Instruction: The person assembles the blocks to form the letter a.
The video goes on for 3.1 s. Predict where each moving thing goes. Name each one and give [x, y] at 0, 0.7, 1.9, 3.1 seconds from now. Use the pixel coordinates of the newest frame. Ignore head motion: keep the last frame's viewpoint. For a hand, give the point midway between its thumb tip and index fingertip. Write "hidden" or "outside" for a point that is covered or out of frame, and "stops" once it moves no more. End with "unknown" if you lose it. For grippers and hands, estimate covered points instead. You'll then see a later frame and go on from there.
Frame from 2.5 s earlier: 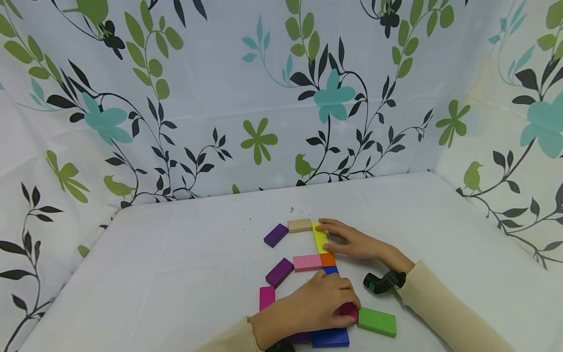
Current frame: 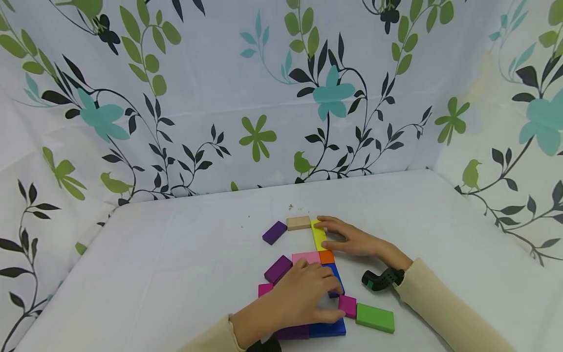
left hand: [336, 306] [344, 305] [359, 315] unknown

